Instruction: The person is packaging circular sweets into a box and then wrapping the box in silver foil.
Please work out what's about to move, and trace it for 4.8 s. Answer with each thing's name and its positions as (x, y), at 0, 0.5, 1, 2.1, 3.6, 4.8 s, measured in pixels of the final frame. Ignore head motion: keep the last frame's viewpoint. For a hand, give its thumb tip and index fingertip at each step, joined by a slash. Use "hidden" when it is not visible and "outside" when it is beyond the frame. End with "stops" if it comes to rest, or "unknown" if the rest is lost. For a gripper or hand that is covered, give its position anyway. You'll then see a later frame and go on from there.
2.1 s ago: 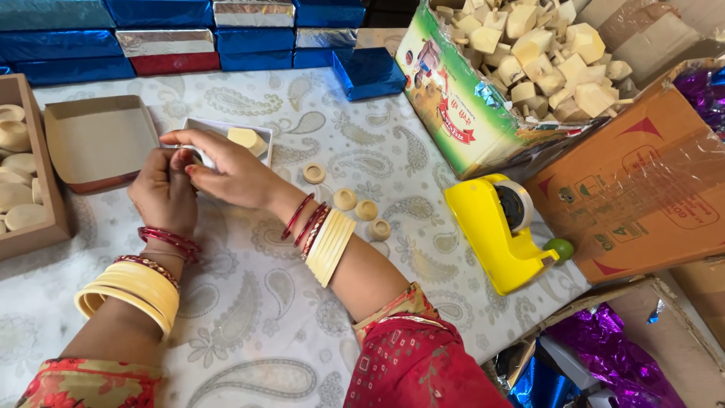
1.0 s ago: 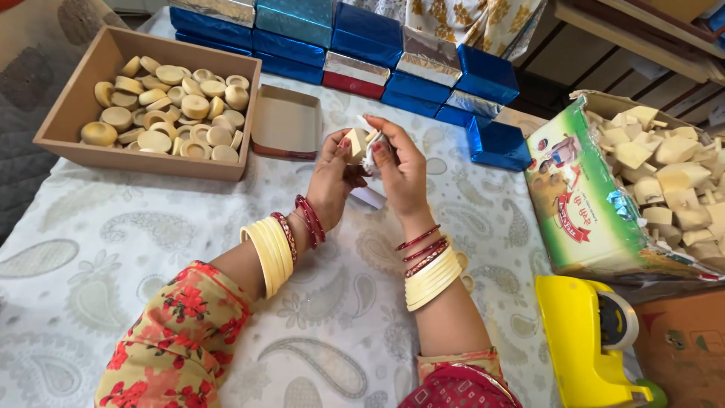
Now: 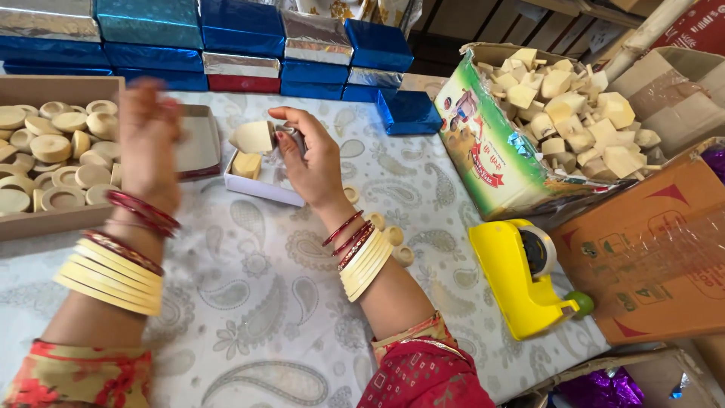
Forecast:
wooden spinning top: (253, 137) (231, 121) (238, 137) (259, 146) (268, 178) (289, 187)
small white cloth: (288, 138) (309, 133) (259, 127) (305, 128) (337, 180) (369, 187)
left hand: (166, 108)/(155, 86) (241, 130)/(229, 113) (237, 127)/(255, 138) (273, 160)/(258, 115) outside (228, 189)/(245, 131)
right hand: (278, 135)/(273, 115) (317, 110)/(307, 103) (268, 140)/(253, 115) (300, 142)/(290, 117) (316, 192)/(326, 163) (345, 199)/(362, 163)

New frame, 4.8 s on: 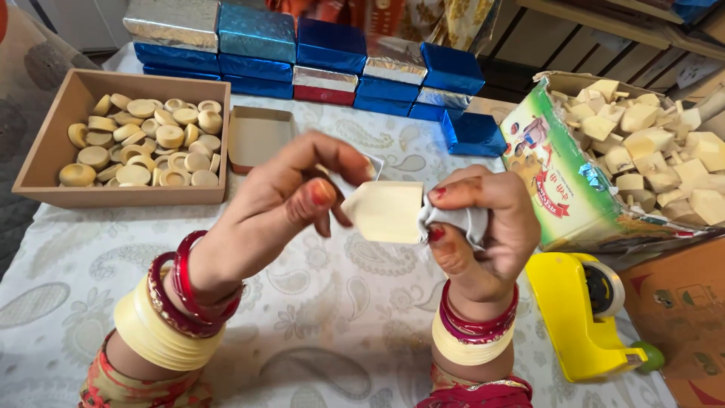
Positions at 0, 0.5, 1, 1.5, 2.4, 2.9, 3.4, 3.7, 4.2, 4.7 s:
wooden spinning top: (385, 211) (394, 218) (395, 224) (383, 207) (388, 206) (373, 199) (372, 199) (380, 203) (381, 219) (385, 214)
small white cloth: (455, 220) (465, 222) (465, 221) (446, 210) (446, 207) (433, 196) (435, 207) (442, 208) (447, 223) (447, 214)
left hand: (338, 205)/(355, 160) (379, 264)/(370, 182) (385, 270)/(376, 200) (386, 250)/(372, 180) (399, 259)/(386, 187) (392, 231)/(372, 168) (379, 209)/(374, 162) (388, 229)/(381, 184) (384, 243)/(392, 201) (394, 244)/(394, 190)
right hand: (434, 228)/(450, 198) (445, 236)/(456, 203) (453, 238)/(457, 202) (431, 219)/(435, 193) (428, 218)/(437, 190) (414, 200)/(425, 179) (417, 213)/(429, 189) (424, 217)/(436, 192) (429, 233)/(441, 206) (427, 222)/(440, 196)

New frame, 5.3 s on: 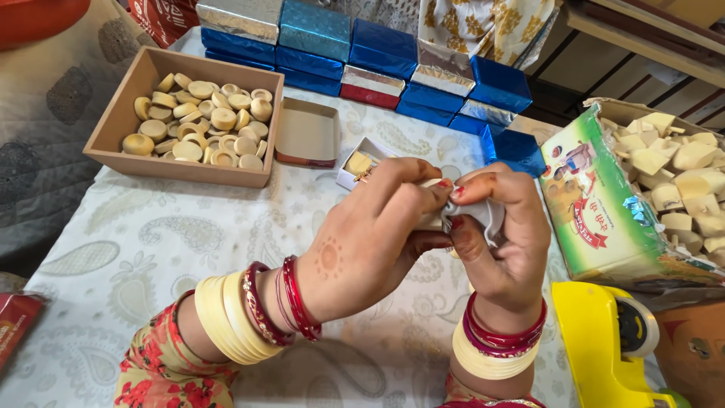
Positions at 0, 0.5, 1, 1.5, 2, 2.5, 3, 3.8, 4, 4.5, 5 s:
wooden spinning top: (432, 206) (387, 171) (422, 180) (426, 162) (459, 172) (436, 173) (414, 180) (427, 186) (458, 206) (429, 182) (445, 222)
small white cloth: (476, 215) (511, 190) (478, 213) (463, 166) (502, 168) (477, 176) (452, 190) (461, 204) (495, 190) (452, 180) (473, 201)
left hand: (442, 240)/(439, 194) (405, 196)/(412, 140) (429, 214)/(413, 153) (411, 184)/(406, 141) (427, 199)/(417, 179) (422, 180)/(412, 167) (396, 149)/(393, 162) (420, 169)/(410, 173) (449, 241)/(430, 165) (431, 189)/(428, 153) (438, 210)/(433, 191)
right hand: (451, 222)/(466, 201) (484, 198)/(503, 177) (443, 220)/(467, 199) (442, 198)/(458, 187) (485, 204)/(508, 163) (460, 209)/(481, 182) (403, 219)/(430, 151) (409, 217)/(445, 163) (491, 212)/(487, 164) (456, 204)/(464, 155) (490, 231)/(451, 174)

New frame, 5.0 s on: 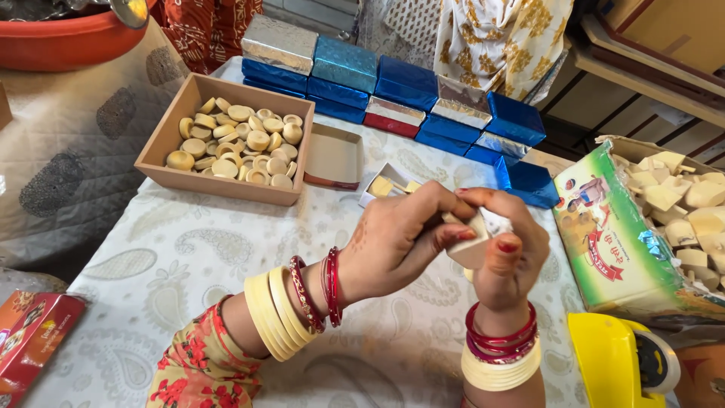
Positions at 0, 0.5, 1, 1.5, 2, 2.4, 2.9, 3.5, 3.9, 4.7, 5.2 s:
wooden spinning top: (469, 240) (462, 218) (473, 219) (472, 246) (404, 162) (379, 171) (396, 184) (409, 195) (413, 212) (406, 216) (406, 216)
small white cloth: (495, 222) (487, 210) (490, 200) (477, 200) (534, 216) (492, 205) (452, 190) (437, 203) (429, 213) (438, 208) (455, 217)
small white open box: (387, 187) (387, 187) (387, 187) (387, 187) (387, 187) (387, 187) (387, 187) (387, 187) (417, 199) (417, 199) (410, 199)
left hand: (463, 229)/(458, 212) (458, 217)/(448, 203) (467, 242)/(450, 215) (470, 276)/(489, 219) (416, 178)/(409, 141) (384, 183)/(378, 154) (399, 197)/(397, 167) (404, 208)/(402, 182) (391, 229)/(391, 198) (388, 237)/(395, 211) (389, 234)/(393, 212)
right hand: (512, 247)/(473, 198) (492, 212)/(476, 187) (526, 207)/(468, 195) (506, 195)/(477, 202) (590, 200)/(541, 207) (514, 184)/(491, 189) (454, 192)/(443, 180) (413, 206)/(415, 184) (411, 222)/(423, 207) (431, 217)/(421, 205) (410, 201)/(409, 191)

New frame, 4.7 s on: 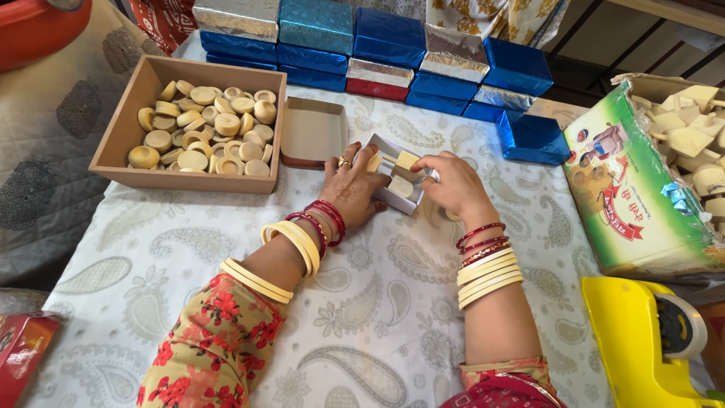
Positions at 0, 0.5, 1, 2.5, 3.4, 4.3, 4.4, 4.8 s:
small white cloth: (433, 173) (453, 181) (471, 188) (411, 171) (414, 171) (413, 178) (412, 178) (470, 176)
round wooden disc: (451, 214) (451, 214) (451, 214) (386, 165) (387, 168) (383, 187) stops
left hand: (381, 210)/(387, 180) (382, 206)/(384, 182) (379, 207)/(385, 168) (381, 206)/(386, 176) (378, 201)/(381, 176) (378, 204)/(376, 164) stops
right hand: (426, 184)/(414, 172) (403, 168)/(400, 157) (453, 176)/(454, 172) (393, 173)/(390, 156) (398, 172)/(395, 163) (406, 178)/(395, 175) (406, 181)/(395, 175) (464, 157)/(454, 154)

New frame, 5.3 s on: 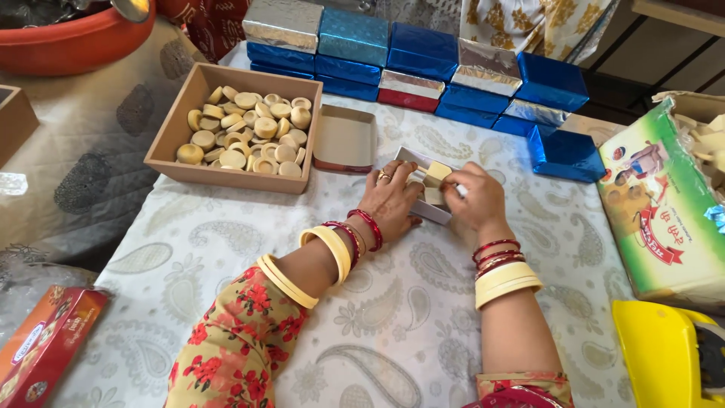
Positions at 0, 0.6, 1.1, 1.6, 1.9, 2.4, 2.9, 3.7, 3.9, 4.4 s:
small white cloth: (461, 190) (454, 194) (451, 196) (465, 188) (469, 194) (484, 190) (496, 187) (499, 190) (499, 190) hidden
red and orange box lid: (344, 139) (344, 139) (344, 139) (344, 139) (344, 139) (344, 139) (344, 139) (361, 123) (410, 156) (439, 181)
small white open box: (427, 186) (427, 188) (425, 187) (429, 190) (431, 190) (429, 193) (433, 203) (426, 201) (426, 207) (427, 221)
left hand: (419, 223)/(420, 192) (412, 211)/(416, 197) (419, 216)/(416, 197) (417, 218)/(418, 193) (410, 214)/(414, 200) (412, 210)/(420, 207) (422, 201)/(418, 177) (387, 157)/(380, 148) (385, 139)/(384, 141) (402, 155)/(402, 149)
right hand: (449, 184)/(445, 183) (436, 192)/(445, 195) (426, 202)/(445, 199) (448, 185)/(448, 183) (457, 189)/(441, 179) (443, 186)/(433, 173) (495, 191)/(499, 179) (439, 181)/(436, 171) (463, 171)/(449, 153) (471, 160)/(474, 141)

